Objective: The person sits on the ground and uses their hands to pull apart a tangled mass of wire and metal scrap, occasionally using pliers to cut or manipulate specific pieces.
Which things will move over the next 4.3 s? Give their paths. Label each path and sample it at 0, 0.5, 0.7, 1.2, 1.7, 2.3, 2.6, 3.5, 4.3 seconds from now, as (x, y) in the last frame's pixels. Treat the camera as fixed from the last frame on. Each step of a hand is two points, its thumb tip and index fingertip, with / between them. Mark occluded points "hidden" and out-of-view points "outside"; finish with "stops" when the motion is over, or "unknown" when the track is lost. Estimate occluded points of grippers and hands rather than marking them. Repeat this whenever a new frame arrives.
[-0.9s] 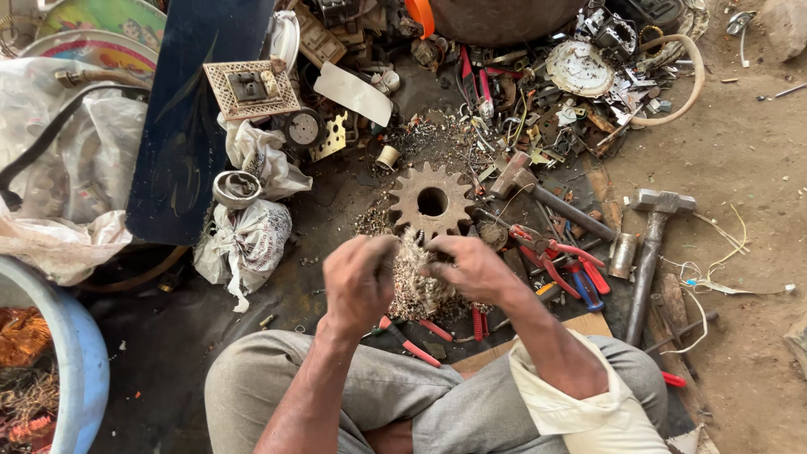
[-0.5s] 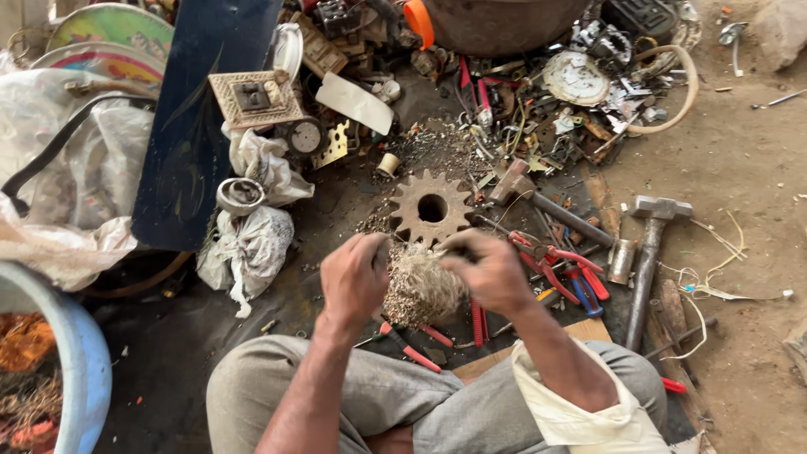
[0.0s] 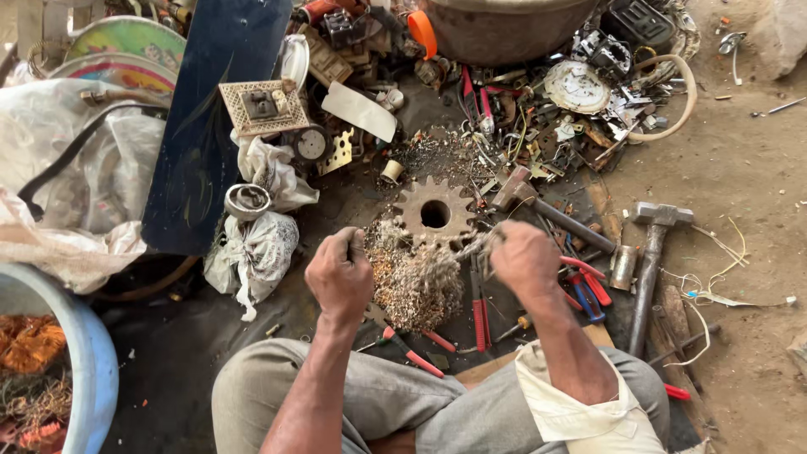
tangled mass of wire and metal scrap: (414, 280) (419, 290) (422, 287) (425, 286) (423, 283) (420, 281) (423, 280) (426, 285) (431, 280)
left hand: (360, 231)/(356, 231) (403, 249)/(403, 246) (388, 244)/(393, 240) (391, 240)/(394, 239) (384, 237)/(381, 235) (361, 227)/(363, 229) (381, 231)/(379, 233) (388, 234)/(393, 234) (419, 262)/(416, 247)
right hand: (496, 241)/(496, 232) (433, 262)/(429, 247) (448, 255)/(444, 252) (468, 236)/(470, 239) (469, 240)/(471, 241) (467, 265)/(462, 252) (428, 293)/(421, 282) (518, 209)/(515, 213) (451, 248)/(450, 246)

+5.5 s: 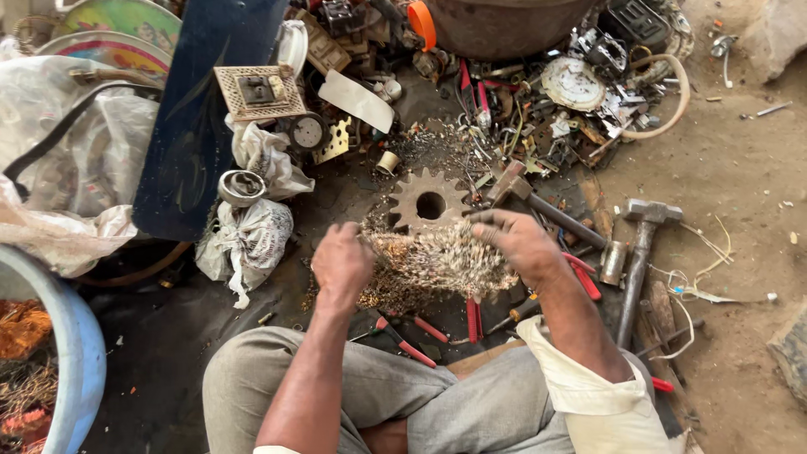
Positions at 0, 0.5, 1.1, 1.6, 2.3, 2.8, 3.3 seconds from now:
tangled mass of wire and metal scrap: (431, 262) (436, 252) (451, 249) (442, 237) (448, 244) (399, 288) (389, 283)
left hand: (356, 248)/(355, 232) (419, 273)/(411, 277) (367, 263)/(370, 248) (325, 245)/(325, 228) (312, 237)/(304, 227) (366, 248)/(372, 247) (362, 254)/(406, 255)
right hand: (478, 232)/(472, 226) (494, 209)/(494, 203) (532, 224)/(535, 197) (527, 195)/(541, 181) (525, 217)/(528, 208) (439, 389)/(424, 395) (434, 255)/(432, 259)

